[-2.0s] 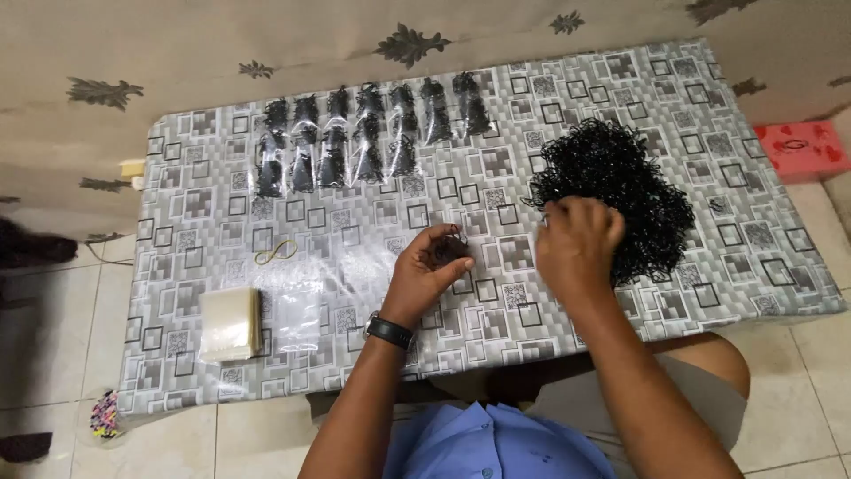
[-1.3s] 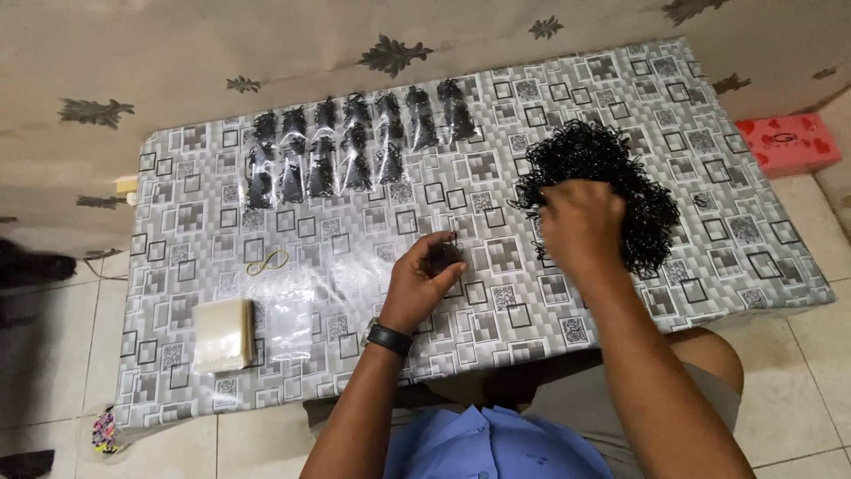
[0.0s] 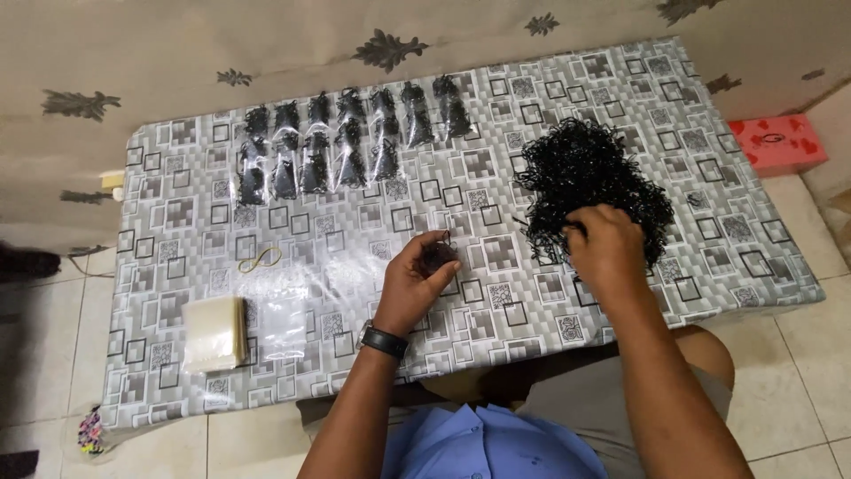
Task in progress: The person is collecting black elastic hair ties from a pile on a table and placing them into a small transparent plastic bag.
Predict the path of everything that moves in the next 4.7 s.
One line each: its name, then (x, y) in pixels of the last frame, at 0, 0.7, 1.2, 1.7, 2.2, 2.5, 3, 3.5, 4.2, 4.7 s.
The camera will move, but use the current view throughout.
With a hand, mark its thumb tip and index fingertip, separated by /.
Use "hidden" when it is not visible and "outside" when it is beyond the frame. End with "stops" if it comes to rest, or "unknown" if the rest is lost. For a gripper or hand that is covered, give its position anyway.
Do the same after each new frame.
left hand: (456, 266)/(443, 232) (456, 264)/(442, 230) (458, 264)/(443, 229) (458, 265)/(444, 231) (457, 264)/(442, 232) (458, 269)/(449, 230) (459, 272)/(452, 230) (460, 271)/(449, 228) (458, 265)/(452, 246) (468, 269)/(463, 249)
right hand: (571, 233)/(569, 220) (579, 254)/(566, 233) (534, 246)/(509, 231) (586, 221)/(590, 207) (576, 235)/(581, 216) (580, 222)/(581, 213) (464, 233)/(459, 227) (480, 240)/(453, 230) (567, 216)/(569, 210) (488, 232)/(481, 228)

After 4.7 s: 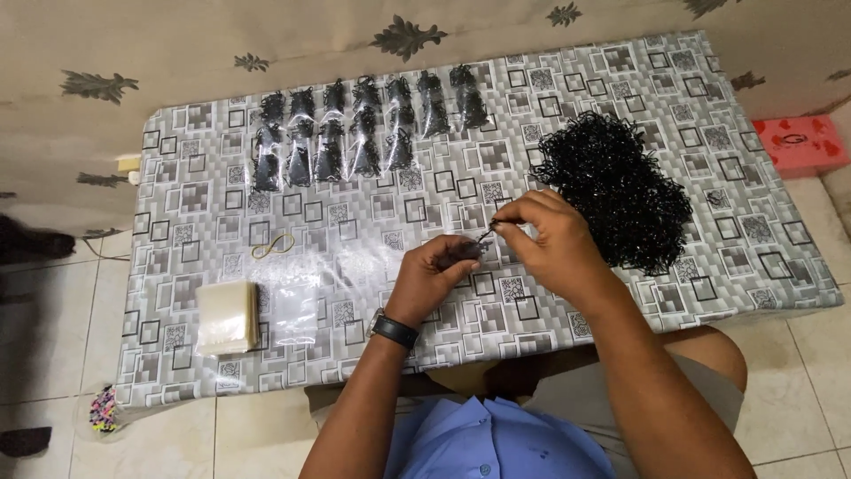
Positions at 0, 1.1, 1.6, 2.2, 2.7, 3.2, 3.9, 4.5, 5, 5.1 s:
small clear plastic bag of black hair ties: (464, 250) (467, 250) (471, 247) (460, 246) (463, 246) (462, 248) (440, 198) (434, 150) (435, 139) (432, 143)
left hand: (481, 263)/(477, 243) (480, 263)/(477, 239) (478, 262)/(473, 235) (452, 241)/(460, 229) (462, 248)/(467, 233) (467, 252)/(468, 233) (451, 203)/(440, 188) (471, 194)/(462, 173) (486, 196)/(471, 164) (485, 201)/(470, 167)
right hand: (504, 226)/(497, 222) (482, 234)/(474, 232) (506, 232)/(477, 212) (507, 248)/(510, 220) (474, 242)/(472, 237) (471, 247)/(467, 233) (495, 249)/(494, 221) (490, 244)/(490, 220) (493, 241)/(491, 220) (498, 234)/(500, 214)

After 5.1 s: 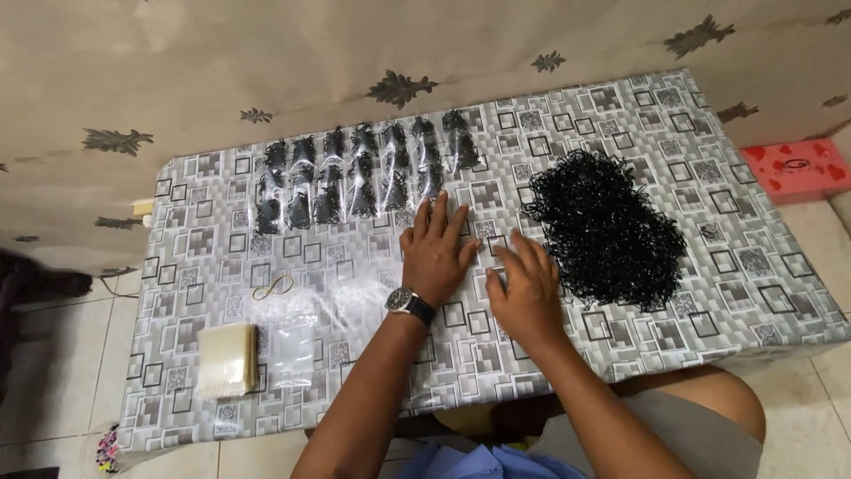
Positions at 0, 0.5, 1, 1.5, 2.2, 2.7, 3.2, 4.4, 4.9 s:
left hand: (480, 239)/(465, 207) (448, 349)/(434, 310) (338, 369)/(332, 344) (333, 367)/(331, 347) (333, 359)/(325, 339) stops
right hand: (493, 273)/(495, 252) (491, 275)/(511, 245) (530, 228)/(528, 193) (594, 234)/(589, 220) (555, 216)/(553, 205) (574, 170)/(584, 142) (552, 233)/(552, 229) (480, 251)/(468, 224) (533, 206)/(542, 180)

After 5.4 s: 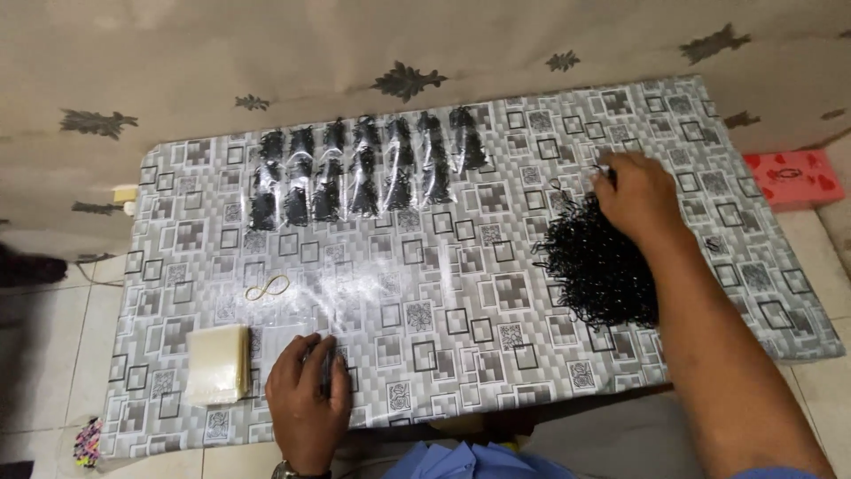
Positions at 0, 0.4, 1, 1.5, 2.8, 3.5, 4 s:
right hand: (597, 176)/(603, 154) (607, 208)/(608, 195) (616, 229)/(608, 208) (635, 185)/(638, 167) (602, 260)/(620, 229) (623, 295)/(638, 264) (596, 265)/(617, 234)

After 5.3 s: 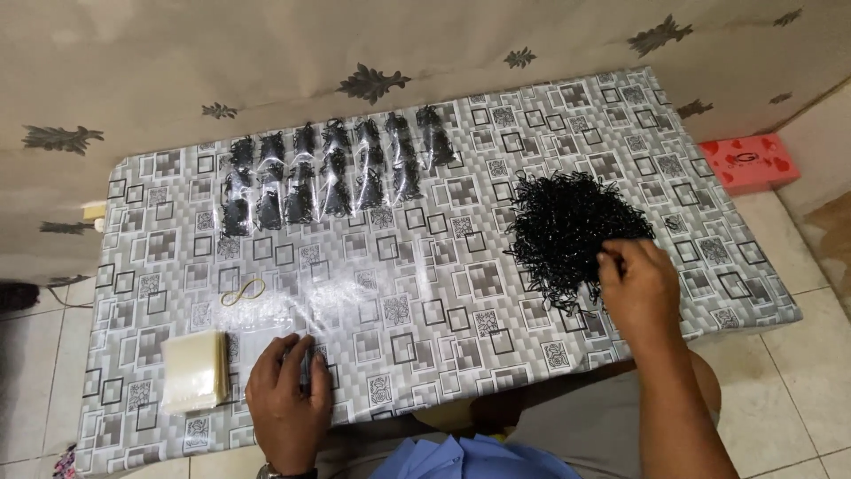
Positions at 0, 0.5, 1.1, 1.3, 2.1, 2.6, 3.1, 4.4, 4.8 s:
small empty clear plastic bag: (261, 357) (261, 357) (261, 357) (261, 357) (261, 357) (261, 357) (261, 357) (330, 356) (332, 352)
left hand: (317, 361)/(308, 341) (317, 360)/(309, 340) (318, 360)/(310, 339) (317, 360)/(310, 339) (318, 359)/(310, 339) (318, 357)/(308, 337) (299, 363)/(292, 341) (332, 344)/(319, 317) (342, 338)/(332, 314)
right hand: (604, 258)/(605, 245) (577, 220)/(583, 209) (579, 219)/(595, 197) (584, 219)/(587, 209) (571, 210)/(558, 193) (589, 213)/(590, 202) (562, 216)/(569, 204) (519, 213)/(524, 179) (529, 211)/(539, 186)

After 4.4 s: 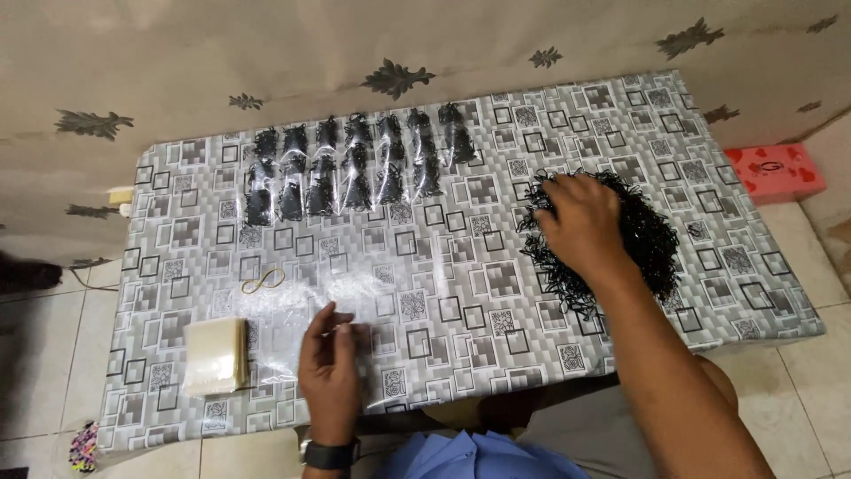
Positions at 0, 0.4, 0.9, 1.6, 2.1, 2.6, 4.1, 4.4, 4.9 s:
small empty clear plastic bag: (346, 346) (348, 342) (353, 340) (352, 337) (357, 338) stops
left hand: (347, 334)/(335, 307) (358, 329)/(348, 305) (360, 331)/(348, 303) (360, 328)/(348, 302) (365, 329)/(352, 301) (367, 328)/(353, 301) (372, 329)/(354, 301) stops
right hand: (537, 213)/(543, 180) (547, 211)/(559, 187) (519, 235)/(517, 206) (585, 202)/(568, 188) (612, 251)/(611, 232) (588, 272)/(584, 247) (593, 308)/(603, 280) (602, 274)/(607, 259) (602, 244)/(598, 229)

